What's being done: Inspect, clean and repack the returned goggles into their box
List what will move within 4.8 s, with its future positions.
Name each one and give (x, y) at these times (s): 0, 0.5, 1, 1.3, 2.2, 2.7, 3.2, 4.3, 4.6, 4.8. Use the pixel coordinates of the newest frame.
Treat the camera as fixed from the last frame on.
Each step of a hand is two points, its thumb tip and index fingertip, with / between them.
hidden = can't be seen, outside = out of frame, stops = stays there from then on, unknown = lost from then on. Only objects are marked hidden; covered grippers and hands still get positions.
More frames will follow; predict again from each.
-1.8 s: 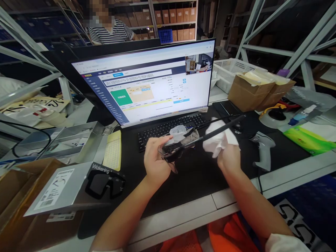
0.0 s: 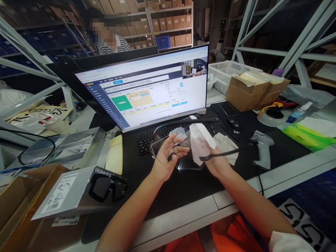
black-framed clear goggles: (181, 153) (180, 153) (190, 169) (193, 170) (155, 141) (171, 149) (175, 148) (172, 151) (176, 146) (178, 146)
white cleaning tissue: (201, 142) (205, 139) (191, 146) (206, 139) (222, 138) (182, 147) (181, 147) (178, 154) (182, 147) (186, 146)
left hand: (175, 157)/(176, 135) (177, 157)/(176, 132) (186, 165)/(188, 137) (188, 169)/(195, 142) (160, 140)/(150, 130) (169, 148)/(171, 137) (168, 146)/(170, 136) (168, 147)/(169, 139) (169, 145)/(170, 138) (169, 144)/(169, 138)
right hand: (205, 140)/(200, 137) (210, 138)/(203, 136) (196, 154)/(186, 147) (205, 145)/(198, 139) (228, 138)/(219, 134) (176, 161)/(171, 149) (186, 154)/(178, 140) (182, 161)/(174, 147) (194, 145)/(185, 135) (199, 141)/(191, 134)

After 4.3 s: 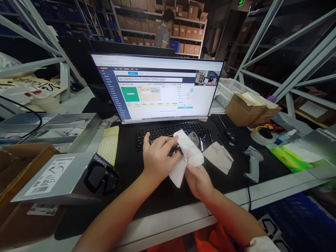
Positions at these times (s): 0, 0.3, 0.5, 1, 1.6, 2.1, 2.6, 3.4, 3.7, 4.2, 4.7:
black-framed clear goggles: (180, 150) (183, 146) (185, 146) (150, 121) (150, 136) (185, 154) (195, 184) (198, 169) (195, 179) (195, 168) (198, 170)
white cleaning tissue: (185, 154) (188, 148) (192, 148) (258, 136) (217, 140) (221, 129) (191, 163) (208, 146) (213, 141) (212, 146) (191, 152)
left hand: (176, 146)/(178, 139) (176, 144)/(178, 138) (176, 143)/(178, 137) (151, 126)/(142, 117) (149, 136)/(150, 129) (182, 145)/(186, 146) (191, 156)/(198, 153) (194, 161)/(204, 165) (192, 165)/(203, 167) (190, 159)/(201, 163) (195, 159)/(207, 168)
right hand: (189, 161)/(181, 146) (201, 148)/(193, 138) (205, 146)/(198, 138) (255, 143)/(257, 136) (225, 136)/(220, 135) (231, 131)/(225, 129) (194, 165)/(197, 150) unknown

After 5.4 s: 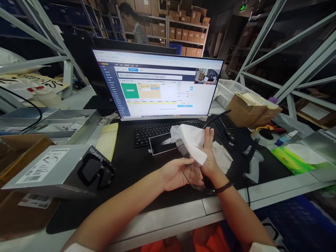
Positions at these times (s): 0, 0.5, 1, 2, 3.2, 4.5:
black-framed clear goggles: (195, 168) (189, 157) (171, 159) (153, 147) (186, 146) (184, 157)
white cleaning tissue: (190, 141) (205, 142) (204, 140) (200, 146) (196, 156) (193, 158)
left hand: (194, 160)/(201, 169) (187, 151)/(194, 153) (167, 156)/(166, 139) (157, 144)/(161, 133) (175, 145)/(179, 139) (183, 151)/(185, 145)
right hand: (195, 152)/(188, 140) (214, 138)/(204, 135) (213, 139)/(204, 136) (208, 141)/(199, 148) (211, 145)/(194, 142) (198, 167)/(186, 154)

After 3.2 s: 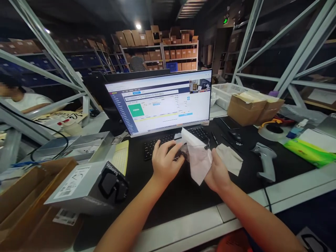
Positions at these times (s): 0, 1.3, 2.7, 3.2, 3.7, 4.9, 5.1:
black-framed clear goggles: (189, 150) (188, 161) hidden hidden (140, 127) (149, 136) (150, 132)
white cleaning tissue: (197, 157) (192, 157) (286, 119) (276, 121) (267, 123) (269, 121) (269, 121)
left hand: (179, 151)/(181, 145) (187, 156)/(187, 149) unknown
right hand: (212, 146)/(196, 145) (201, 167)/(190, 157) (294, 114)/(293, 108) unknown

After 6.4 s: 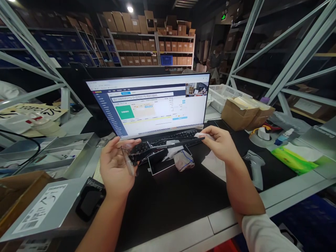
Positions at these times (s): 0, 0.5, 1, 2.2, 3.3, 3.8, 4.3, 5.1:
black-framed clear goggles: (134, 155) (137, 155) (154, 173) (140, 146) (144, 141) (134, 140) (139, 143) (179, 155)
frosted protective lens wrap: (174, 147) (174, 147) (174, 147) (188, 130) (153, 136) (150, 132) (162, 132) (195, 158)
clear plastic bag: hidden hidden hidden (175, 149) (175, 149) (171, 154) (207, 144) (251, 179)
left hand: (143, 156)/(120, 138) (144, 154)/(121, 139) (152, 161)/(140, 154) (149, 148)/(145, 143) (152, 147)/(145, 143) (139, 146)/(134, 141) (143, 153)/(137, 145) (173, 177)/(168, 163)
right hand: (199, 135)/(200, 137) (198, 137)/(199, 139) (193, 138)/(195, 144) (185, 141)/(184, 140) (183, 136)/(179, 134) (177, 143)/(180, 147) (210, 155)/(214, 156) (194, 174)/(195, 178)

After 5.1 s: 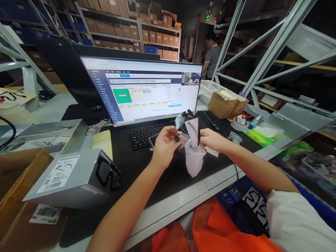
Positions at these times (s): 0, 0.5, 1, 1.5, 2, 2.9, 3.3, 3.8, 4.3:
black-framed clear goggles: (184, 126) (177, 124) (170, 123) (173, 135) (191, 147) (184, 140) (195, 150) (188, 135) (190, 137)
frosted protective lens wrap: (193, 133) (184, 130) (179, 126) (178, 134) (191, 144) (183, 130) (191, 143) (188, 133) (189, 136)
left hand: (184, 137)/(177, 131) (179, 132)/(172, 128) (172, 130)/(167, 123) (173, 134)/(166, 126) (188, 149)/(189, 137) (180, 140)/(180, 133) (187, 147)/(191, 137) (181, 139)/(179, 132) (183, 144)/(186, 143)
right hand: (194, 142)/(196, 145) (186, 130)/(192, 137) (182, 131)/(185, 136) (184, 136)/(190, 144) (186, 144)/(190, 144) (180, 137)/(178, 141) (192, 139)/(194, 141) (191, 126)/(193, 131) (192, 130)/(195, 136)

